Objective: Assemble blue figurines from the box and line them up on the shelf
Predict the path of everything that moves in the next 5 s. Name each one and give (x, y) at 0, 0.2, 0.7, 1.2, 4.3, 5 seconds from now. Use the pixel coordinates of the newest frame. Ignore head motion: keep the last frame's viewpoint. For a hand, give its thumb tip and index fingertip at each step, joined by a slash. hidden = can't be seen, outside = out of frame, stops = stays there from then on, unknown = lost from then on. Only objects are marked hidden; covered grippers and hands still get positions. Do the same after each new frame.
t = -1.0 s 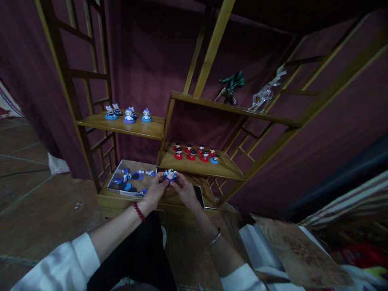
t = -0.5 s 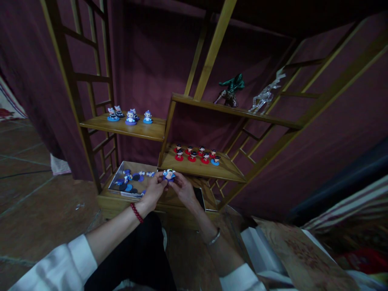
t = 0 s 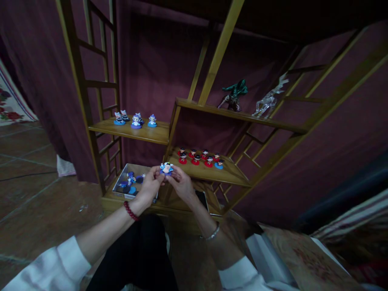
blue and white figurine with pinkish face on purple base: (167, 169) (162, 165) (156, 156) (153, 142) (150, 127) (151, 124)
left hand: (167, 175)/(166, 169) (162, 170)/(161, 165) (156, 161)/(155, 157) (151, 149)/(149, 144) (145, 132)/(145, 127) (146, 128)/(148, 130)
right hand: (166, 177)/(168, 167) (161, 173)/(164, 162) (156, 164)/(158, 153) (152, 151)/(155, 141) (150, 133)/(150, 128) (151, 130)/(152, 124)

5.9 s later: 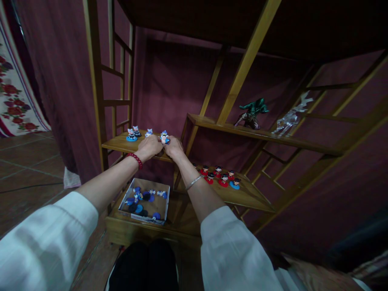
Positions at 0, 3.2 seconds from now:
right hand: (164, 145)/(164, 142) (175, 127)/(166, 139)

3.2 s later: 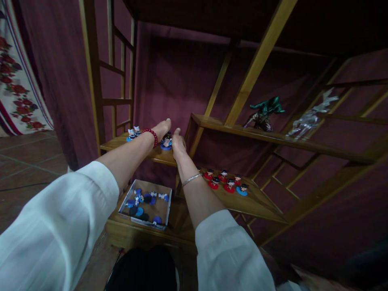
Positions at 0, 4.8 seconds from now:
right hand: (177, 128)/(168, 140) (172, 147)/(171, 139)

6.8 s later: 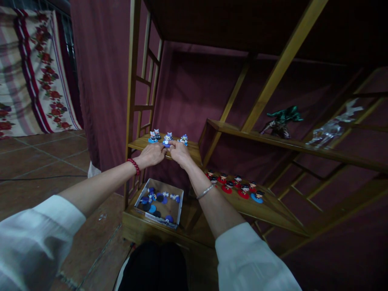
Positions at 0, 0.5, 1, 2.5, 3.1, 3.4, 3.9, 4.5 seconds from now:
left hand: (166, 149)/(164, 151) (163, 149)/(163, 150) (161, 148)/(162, 149) (176, 153)/(177, 153) (179, 151)/(177, 154) (178, 151)/(177, 151) (177, 150)/(176, 151) (175, 151)/(175, 151)
right hand: (171, 146)/(167, 143) (168, 147)/(165, 142) (169, 147)/(167, 142) (185, 150)/(182, 147) (184, 149)/(181, 149) stops

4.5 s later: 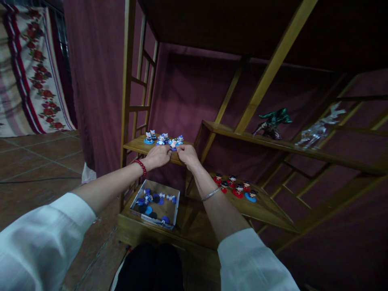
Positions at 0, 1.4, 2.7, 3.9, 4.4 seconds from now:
left hand: (171, 152)/(171, 152) (154, 141)/(145, 136) (152, 140)/(145, 136) (151, 147)/(159, 145) (151, 147)/(159, 145)
right hand: (178, 150)/(175, 149) (178, 148)/(174, 146) (171, 150)/(166, 148) (164, 151)/(160, 151) (165, 150)/(160, 150)

